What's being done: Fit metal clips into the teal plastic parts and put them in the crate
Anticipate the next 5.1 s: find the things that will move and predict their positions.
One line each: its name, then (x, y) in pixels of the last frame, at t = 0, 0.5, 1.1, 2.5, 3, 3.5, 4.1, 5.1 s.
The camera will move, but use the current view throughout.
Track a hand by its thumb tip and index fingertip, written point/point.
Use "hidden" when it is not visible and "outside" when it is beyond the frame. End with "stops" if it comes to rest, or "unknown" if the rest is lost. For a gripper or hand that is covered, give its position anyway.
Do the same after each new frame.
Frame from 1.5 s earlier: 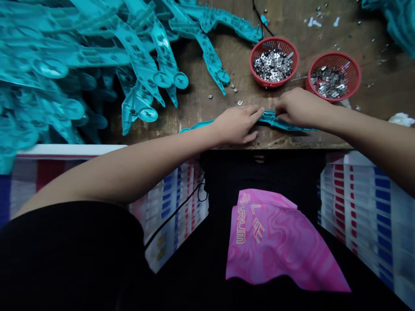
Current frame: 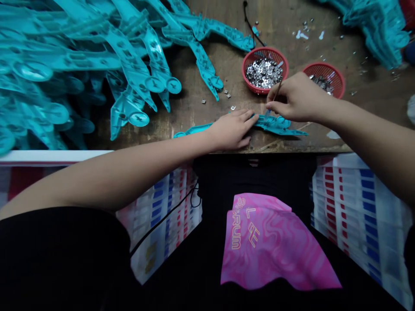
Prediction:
teal plastic part: (250, 121) (249, 122) (241, 117) (307, 23) stops
teal plastic part: (200, 26) (200, 26) (200, 26) outside outside (246, 121) (250, 122) (244, 114)
small screwdriver: (275, 98) (272, 89) hidden (279, 109) stops
left hand: (248, 137)/(257, 117) (247, 139)/(259, 116) (244, 128)/(261, 106) (238, 120)/(248, 107) (261, 126)/(268, 129) (245, 133)/(259, 131) (245, 138)/(257, 135) (242, 133)/(249, 126)
right hand: (263, 107)/(265, 108) (269, 100)/(270, 103) (271, 127)/(259, 103) outside (308, 65)/(306, 35) (307, 78)/(314, 74) (310, 90)/(316, 81) (316, 73)/(315, 72)

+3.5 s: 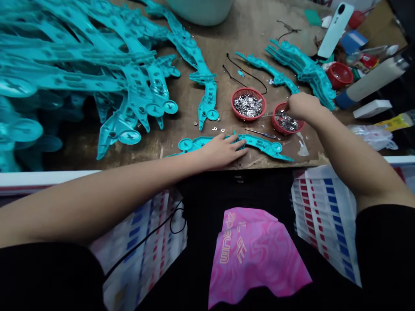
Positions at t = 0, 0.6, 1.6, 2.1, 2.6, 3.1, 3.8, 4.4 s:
teal plastic part: (235, 142) (239, 142) (233, 136) (234, 137) (237, 147) (233, 139) (230, 132) (227, 131)
left hand: (233, 152)/(245, 151) (234, 157)/(244, 153) (231, 152)/(237, 146) (232, 155)/(238, 148) (233, 164)/(241, 158) (230, 156)/(237, 150) (228, 149)/(232, 143) (226, 147)/(227, 144)
right hand: (279, 111)/(284, 109) (282, 120)/(286, 114) (285, 109)/(284, 108) (288, 112)/(289, 109) (279, 119)/(284, 111) (283, 108)/(284, 107) (269, 115)/(260, 114) (263, 123)/(256, 123)

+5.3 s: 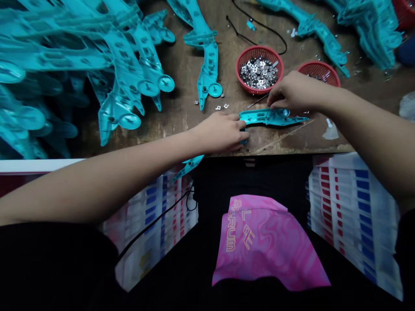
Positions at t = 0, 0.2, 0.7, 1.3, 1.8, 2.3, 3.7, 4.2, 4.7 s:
left hand: (239, 142)/(240, 138) (240, 142)/(241, 137) (240, 142)/(240, 137) (244, 137)/(243, 140) (243, 137)/(244, 139) (242, 138)/(244, 138) (241, 145)/(251, 135) stops
right hand: (275, 106)/(266, 108) (269, 109)/(262, 111) (265, 114)/(264, 117) (268, 96)/(266, 94) (275, 77)/(275, 82) (268, 87)/(263, 87) (265, 111)/(259, 117) (258, 118)/(257, 122) (260, 117)/(256, 122)

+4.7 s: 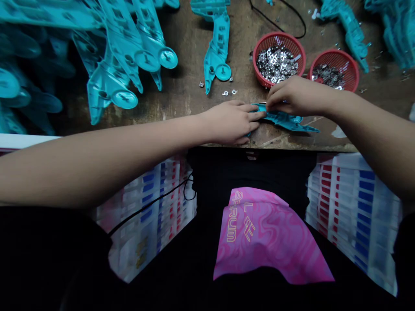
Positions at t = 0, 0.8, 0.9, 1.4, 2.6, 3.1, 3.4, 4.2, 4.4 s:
teal plastic part: (257, 112) (256, 113) (254, 111) (251, 111) (255, 110) (255, 106) (253, 107) stops
small screwdriver: hidden (273, 103) (274, 101) (275, 109) (270, 105) (292, 77) (287, 74) (280, 77) (280, 82)
right hand: (269, 108)/(264, 113) (289, 97)/(287, 101) (278, 98)/(285, 103) (268, 117)/(274, 114) (265, 113)/(279, 111) (289, 82)/(284, 85) (281, 83)/(279, 86) (271, 86)/(274, 93) (270, 84)/(273, 92)

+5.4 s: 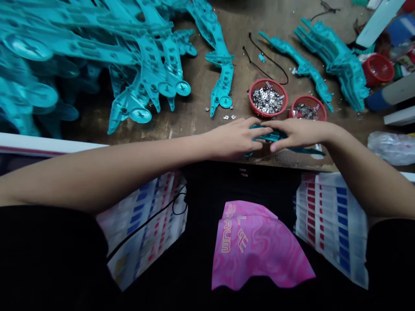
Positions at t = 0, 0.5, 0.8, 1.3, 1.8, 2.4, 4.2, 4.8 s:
teal plastic part: (261, 135) (310, 27) (309, 44) (308, 68) stops
teal plastic part: (220, 56) (220, 56) (220, 56) (220, 56) (220, 56) (220, 56) (311, 58) (250, 144)
white crate with striped lining: (334, 220) (334, 220) (334, 220) (334, 220) (368, 237) (409, 256) (335, 220) (335, 220)
left hand: (245, 147)/(257, 150) (254, 144)/(268, 151) (250, 156)/(252, 158) (245, 158)/(250, 164) (250, 166)/(256, 164) (244, 180)/(263, 157) (236, 134)/(234, 133) (249, 161)/(264, 156)
right hand: (264, 148)/(252, 131) (328, 76)/(345, 57) unknown

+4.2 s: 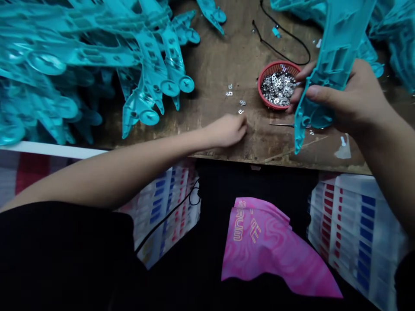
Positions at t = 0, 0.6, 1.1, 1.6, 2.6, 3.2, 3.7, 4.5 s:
teal plastic part: (347, 22) (261, 141) (252, 131) (256, 134) (263, 132) (257, 128) (257, 130) (257, 132)
small metal clip: hidden hidden hidden hidden (280, 117) (283, 126) (277, 121) hidden
left hand: (245, 130)/(243, 128) (258, 161)/(275, 155) (252, 152)/(264, 139) (251, 155)/(264, 145) (271, 145)/(296, 116) (258, 150)/(268, 127) (259, 154)/(270, 128) (258, 153)/(270, 130)
right hand: (300, 93)/(293, 80) (281, 159)/(286, 149) (317, 102)/(330, 101) (319, 103)/(332, 103) (281, 115)/(276, 116) (286, 122)/(279, 122) (284, 122)/(276, 121) (296, 111)/(297, 109)

